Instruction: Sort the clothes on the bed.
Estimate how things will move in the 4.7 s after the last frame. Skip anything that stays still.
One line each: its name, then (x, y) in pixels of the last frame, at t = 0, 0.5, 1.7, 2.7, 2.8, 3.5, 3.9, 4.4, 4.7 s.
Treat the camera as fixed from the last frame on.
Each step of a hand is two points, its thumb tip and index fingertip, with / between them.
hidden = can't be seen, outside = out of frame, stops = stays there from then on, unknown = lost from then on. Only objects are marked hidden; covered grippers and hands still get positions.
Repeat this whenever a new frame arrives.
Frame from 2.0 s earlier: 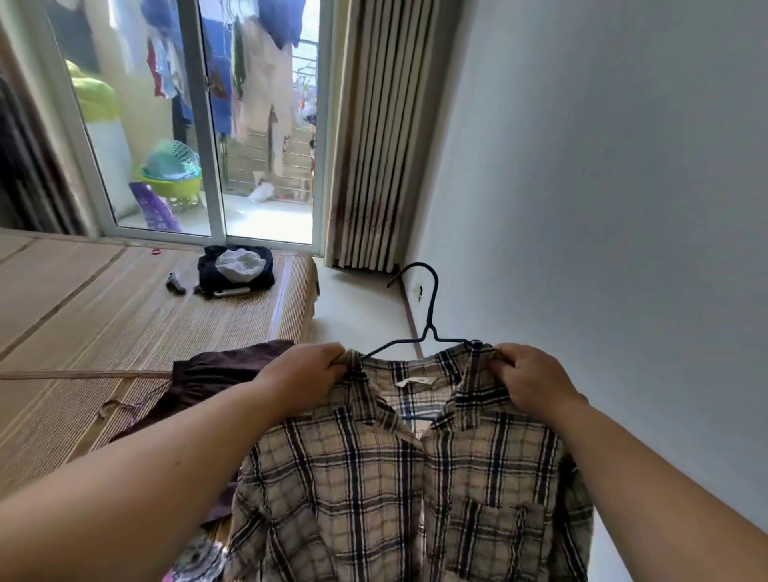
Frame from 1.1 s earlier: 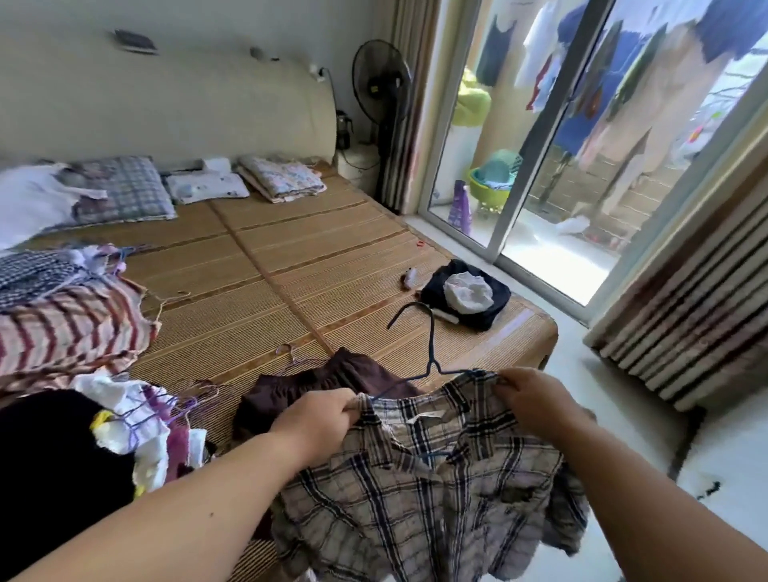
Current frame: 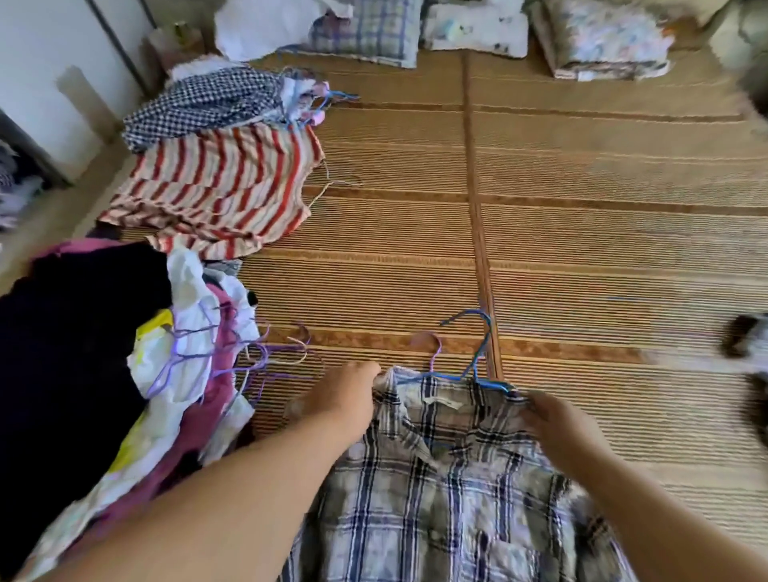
plaid shirt on blue hanger: (438, 504) (431, 534) (458, 574) stops
black T-shirt on purple hanger: (72, 372) (72, 372) (72, 372) (56, 395) (56, 393) outside outside outside (67, 119)
left hand: (347, 389)/(378, 373) (365, 424)/(365, 382) outside (114, 326)/(162, 306) (122, 315)/(169, 296) outside outside outside outside
right hand: (519, 409)/(513, 404) (499, 430)/(488, 382) outside (99, 425)/(128, 385) (78, 424)/(107, 383) outside outside outside outside/(7, 51)

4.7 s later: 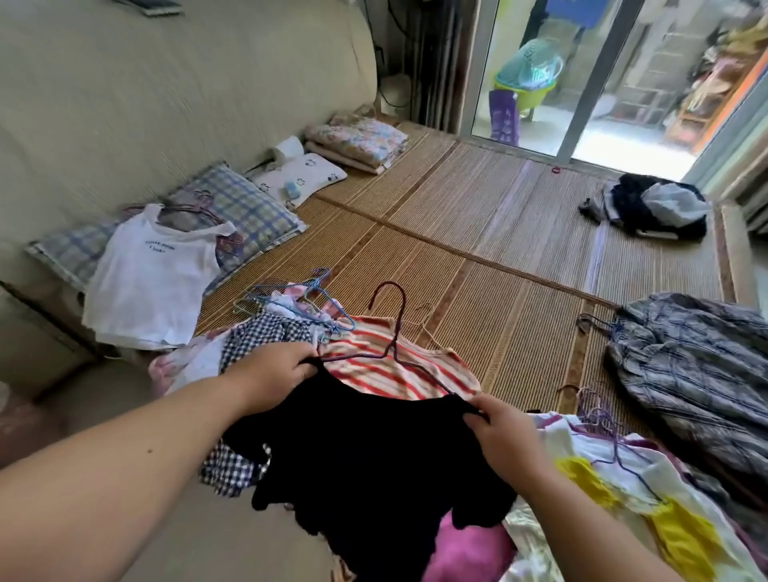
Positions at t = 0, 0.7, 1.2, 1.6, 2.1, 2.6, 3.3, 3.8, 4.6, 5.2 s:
black T-shirt on purple hanger: (366, 474) (395, 408) (389, 423) (365, 394) stops
pale dress with yellow collar on hanger: (624, 528) (624, 528) (624, 528) (624, 528) (624, 528) outside (580, 535) (345, 442) (215, 356) (285, 349)
left hand: (316, 365)/(309, 371) (380, 312)/(386, 312) (394, 326)/(403, 303) (445, 393)/(467, 374) (567, 498)/(584, 474) (563, 484)/(568, 463) (532, 412)/(525, 421) (252, 338)/(249, 352) (186, 258)/(183, 267) (269, 283)/(267, 287)
right hand: (463, 416)/(458, 413) (461, 347)/(453, 346) (440, 355)/(451, 337) (486, 411)/(504, 386) (642, 537)/(668, 511) (667, 524)/(666, 504) (666, 456)/(647, 424) (384, 358)/(382, 359) (272, 295)/(272, 296) (329, 307)/(326, 307)

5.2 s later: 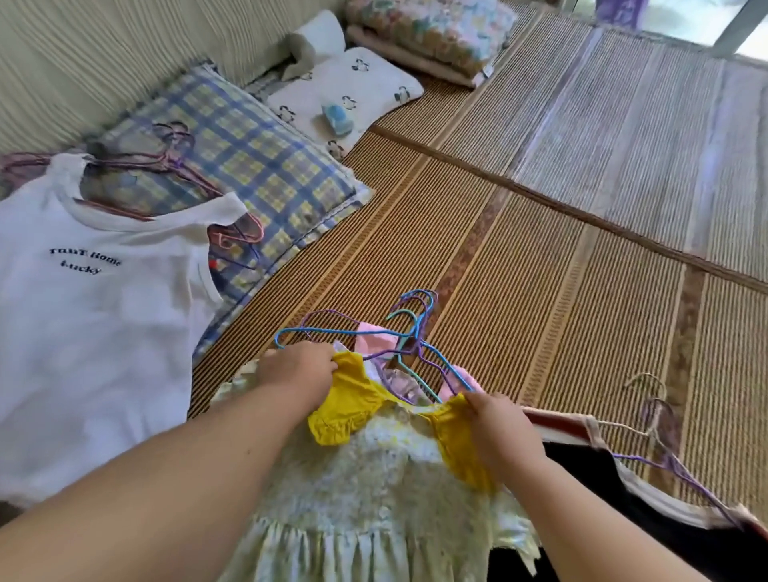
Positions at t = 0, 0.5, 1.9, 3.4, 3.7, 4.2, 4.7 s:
pale dress with yellow collar on hanger: (378, 498) (380, 567) (240, 375) stops
left hand: (333, 352)/(327, 355) (370, 469)/(372, 412) unknown
right hand: (469, 408)/(455, 398) (469, 482)/(480, 423) unknown

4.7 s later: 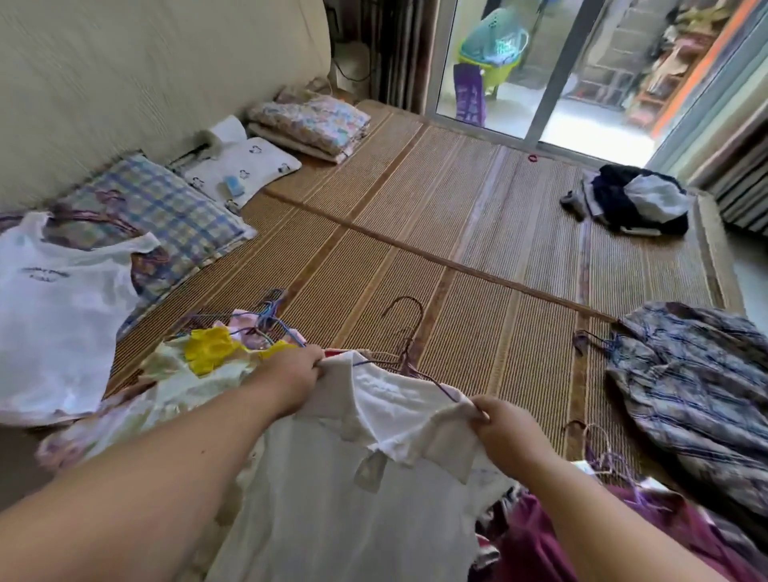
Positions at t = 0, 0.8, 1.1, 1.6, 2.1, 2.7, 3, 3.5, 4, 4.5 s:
white collared top on hanger: (360, 498) (428, 478) stops
dark pink shirt on hanger: (588, 540) (588, 540) (588, 540) outside outside outside outside hidden hidden outside
left hand: (318, 363)/(320, 367) (404, 416)/(407, 393) (516, 484)/(518, 457) (615, 539)/(589, 479) (572, 513)/(558, 476) outside outside unknown
right hand: (470, 414)/(453, 409) (481, 440)/(486, 411) (613, 531)/(622, 510) outside/(727, 561) (714, 566)/(709, 545) outside unknown

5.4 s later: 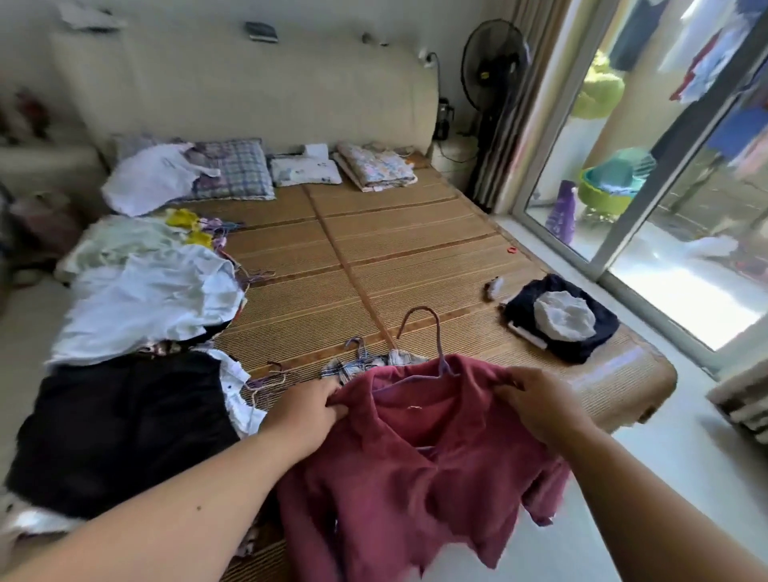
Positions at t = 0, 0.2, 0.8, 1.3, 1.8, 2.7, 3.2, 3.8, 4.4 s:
dark pink shirt on hanger: (420, 492) (394, 454) (386, 415) (384, 413) (371, 418) stops
dark brown trousers on hanger: (126, 426) (126, 426) (126, 426) (126, 426) (126, 426) (126, 426) (126, 426) (126, 426) (164, 456)
left hand: (347, 403)/(343, 399) (337, 375)/(333, 375) (334, 356)/(329, 360) (347, 355)/(341, 350) (257, 373)/(241, 354) outside outside (84, 379)/(117, 374) (184, 407)/(210, 395)
right hand: (493, 387)/(490, 388) (458, 356)/(456, 356) (409, 341)/(407, 342) (399, 347)/(392, 343) (305, 336)/(288, 327) outside (79, 404)/(98, 387) (131, 405)/(159, 398) (229, 439)/(256, 435)

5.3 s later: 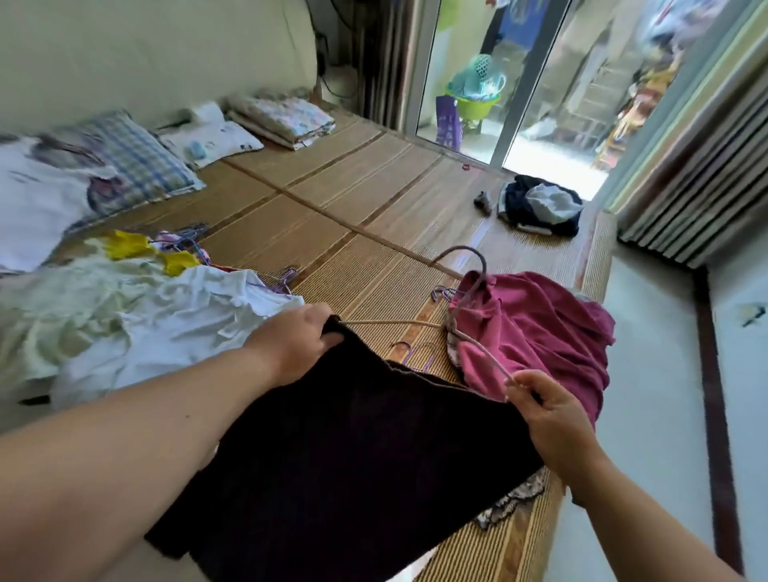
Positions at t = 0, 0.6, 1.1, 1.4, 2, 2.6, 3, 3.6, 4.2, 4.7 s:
dark brown trousers on hanger: (348, 474) outside outside outside outside (75, 273) (132, 306) (143, 313) (155, 299) (155, 299)

